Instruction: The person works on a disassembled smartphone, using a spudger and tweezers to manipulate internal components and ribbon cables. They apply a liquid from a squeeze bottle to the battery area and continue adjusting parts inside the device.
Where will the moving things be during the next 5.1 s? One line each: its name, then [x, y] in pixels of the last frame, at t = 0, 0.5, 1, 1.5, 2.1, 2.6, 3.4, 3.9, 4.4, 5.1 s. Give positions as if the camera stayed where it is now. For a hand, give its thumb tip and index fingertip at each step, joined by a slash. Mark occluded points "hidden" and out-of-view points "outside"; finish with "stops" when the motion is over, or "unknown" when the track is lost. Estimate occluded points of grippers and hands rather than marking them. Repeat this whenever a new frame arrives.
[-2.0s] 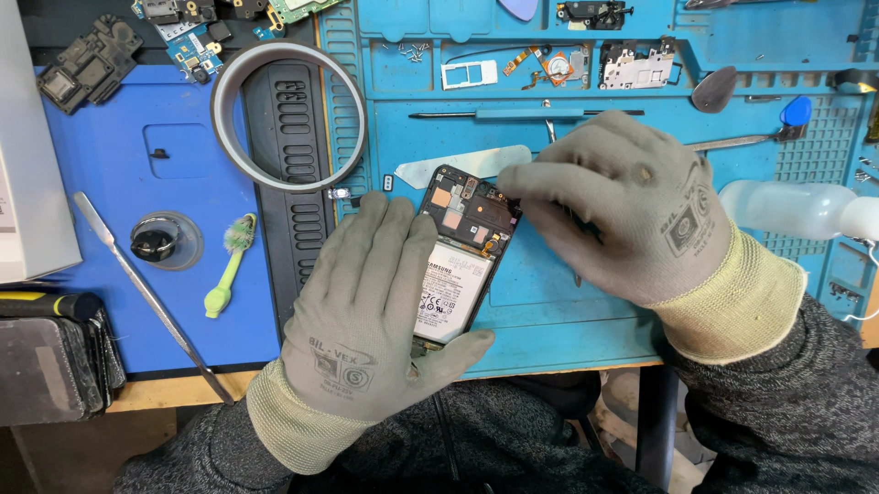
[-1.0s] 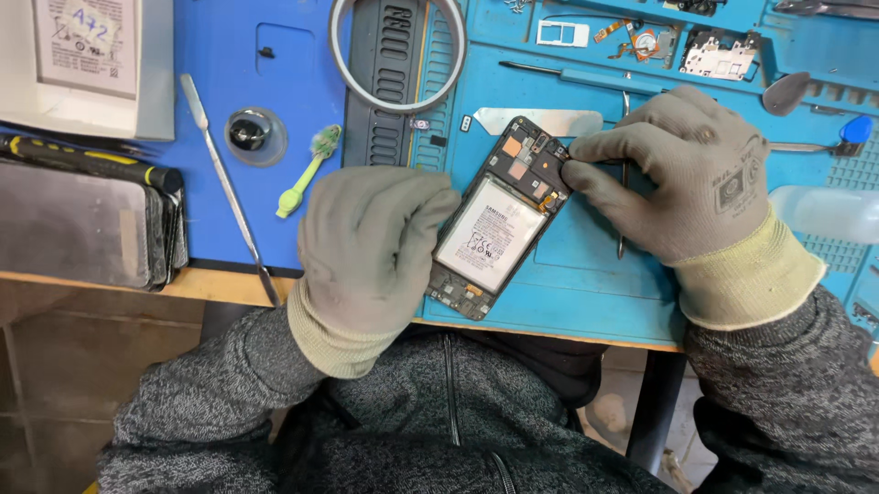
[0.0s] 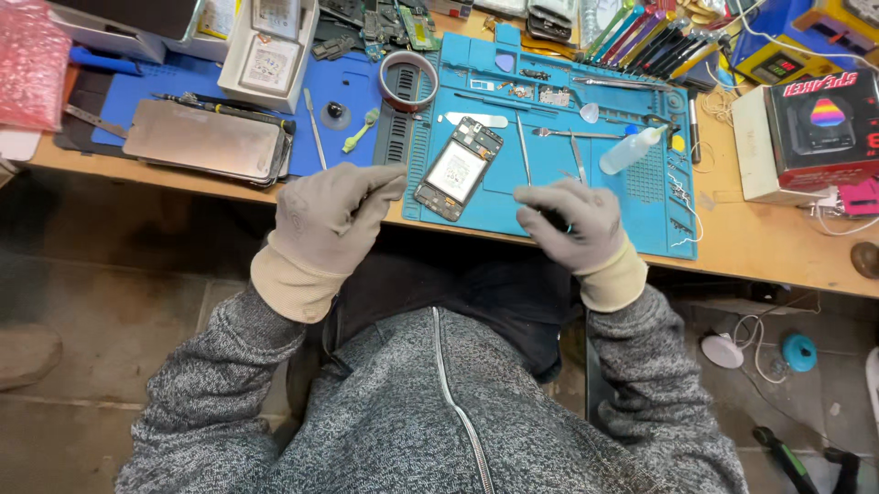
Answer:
disassembled black smartphone with exposed battery: [459, 167] [459, 167] [459, 167] [459, 167] [459, 167] [462, 165] [490, 153] [486, 162] [480, 161] [465, 135]
translucent squeeze bottle with needle tip: [630, 150] [630, 150] [630, 150] [630, 150] [630, 150] [630, 150] [630, 150] [630, 150] [695, 142] [596, 1]
left hand: [387, 191]/[400, 175] [421, 258]/[428, 225] [423, 247]/[427, 226] [421, 242]/[425, 225] [427, 242]/[424, 222] [477, 202]/[435, 136] [495, 130]/[471, 77] [492, 138]/[494, 135] [485, 144]/[489, 128] [462, 124]/[456, 105]
right hand: [516, 207]/[515, 194] [492, 291]/[482, 283] [475, 289]/[478, 275] [481, 283]/[482, 269] [571, 233]/[592, 230] [552, 173]/[603, 154] [487, 152]/[486, 147] [611, 150]/[713, 118] [676, 131]/[712, 125] [628, 4]/outside

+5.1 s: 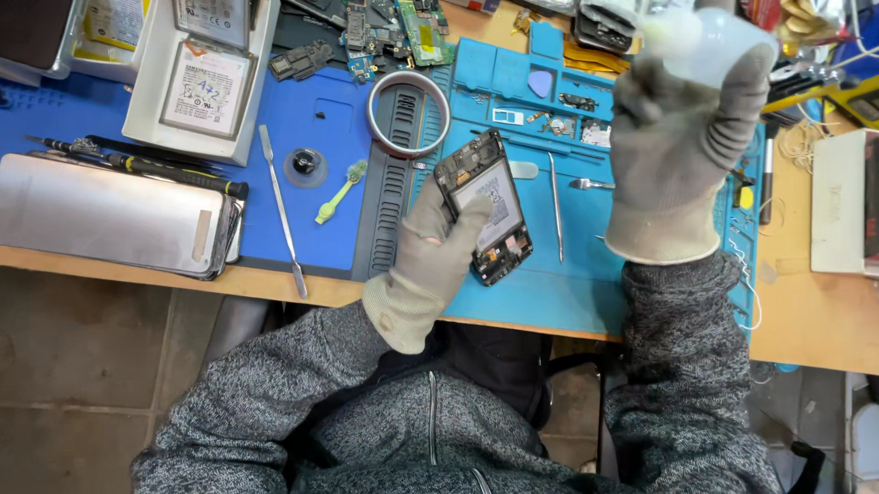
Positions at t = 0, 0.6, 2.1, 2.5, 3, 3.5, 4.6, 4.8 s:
translucent squeeze bottle with needle tip: [703, 44] [638, 89] [612, 104] [603, 105] [603, 110] [601, 112] [637, 94] [642, 93]
left hand: [484, 200]/[476, 169] [505, 230]/[484, 175] [506, 232]/[495, 181] [508, 231]/[494, 191] [504, 232]/[491, 176] [504, 231]/[491, 182] [501, 228]/[498, 191] [499, 227]/[496, 180]
right hand: [761, 66]/[719, 8] [686, 94]/[643, 39] [632, 109]/[614, 46] [629, 94]/[601, 79] [629, 101]/[603, 88] [627, 105]/[604, 91] [662, 75]/[644, 72] [662, 79]/[650, 69]

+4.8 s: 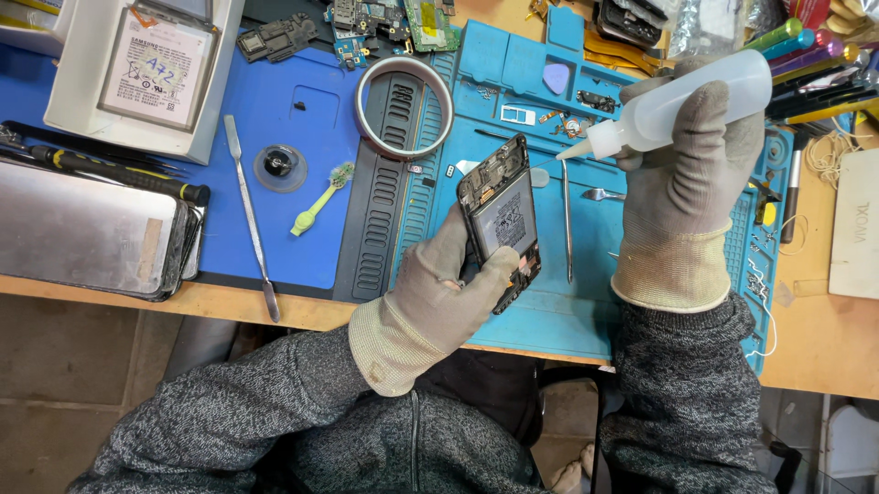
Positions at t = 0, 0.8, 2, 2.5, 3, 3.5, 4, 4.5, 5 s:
disassembled black smartphone with exposed battery: [500, 220] [497, 222] [491, 221] [506, 231] [527, 229] [521, 224] stops
translucent squeeze bottle with needle tip: [680, 104] [734, 99] [685, 105] [691, 108] [711, 112] [709, 134] [700, 157] [707, 185] [723, 185]
left hand: [501, 251]/[499, 196] [497, 248]/[497, 215] [493, 228]/[477, 186] [542, 297]/[495, 169] [513, 286]/[514, 211] [509, 282]/[494, 215] [504, 283]/[497, 221] [503, 282]/[493, 219] [505, 280]/[489, 217]
right hand: [710, 90]/[689, 75] [804, 98]/[739, 36] [746, 99]/[700, 63] [759, 102]/[676, 57] [781, 124]/[703, 41] [756, 146]/[722, 62] [728, 169]/[710, 117] [720, 210]/[723, 153] [726, 206]/[739, 149]

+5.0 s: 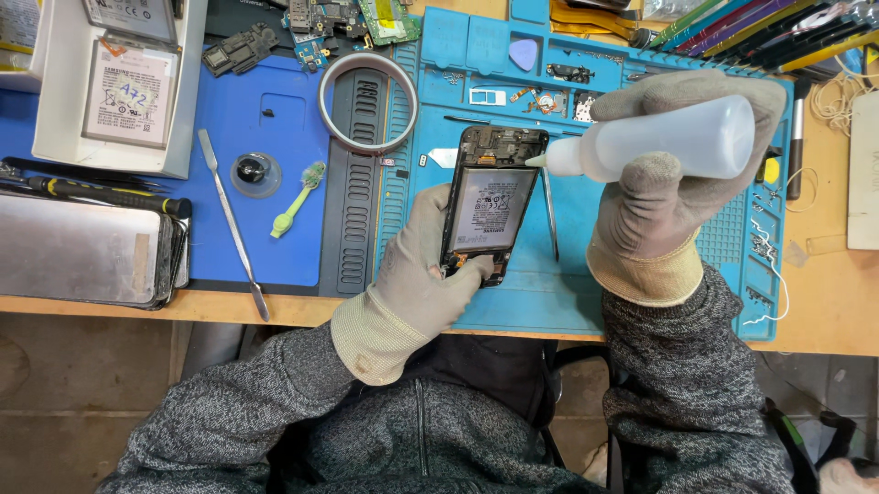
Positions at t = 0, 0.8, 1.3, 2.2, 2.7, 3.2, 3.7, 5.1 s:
disassembled black smartphone with exposed battery: [492, 204] [487, 206] [484, 203] [480, 210] [477, 212] [482, 227] [474, 214] [477, 212]
translucent squeeze bottle with needle tip: [655, 141] [718, 128] [688, 70] [748, 112] outside [857, 309] stops
left hand: [483, 263]/[463, 201] [485, 262]/[463, 197] [487, 264]/[458, 195] [494, 272]/[464, 204] [487, 274]/[471, 195] [503, 289]/[475, 202] [492, 274]/[460, 194] [477, 266]/[469, 211]
right hand: [647, 162]/[675, 103] [707, 139]/[724, 81] [755, 56]/outside [728, 168]/outside [838, 196]/outside [808, 295]/[856, 287] [843, 355]/outside [685, 95]/[703, 90]

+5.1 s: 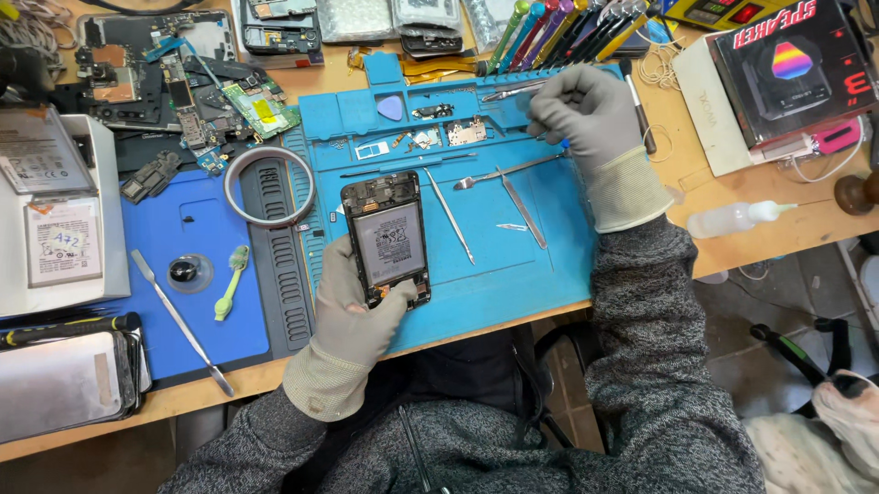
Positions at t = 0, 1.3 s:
right hand: [523, 101]/[536, 94] [384, 196]/[378, 189]

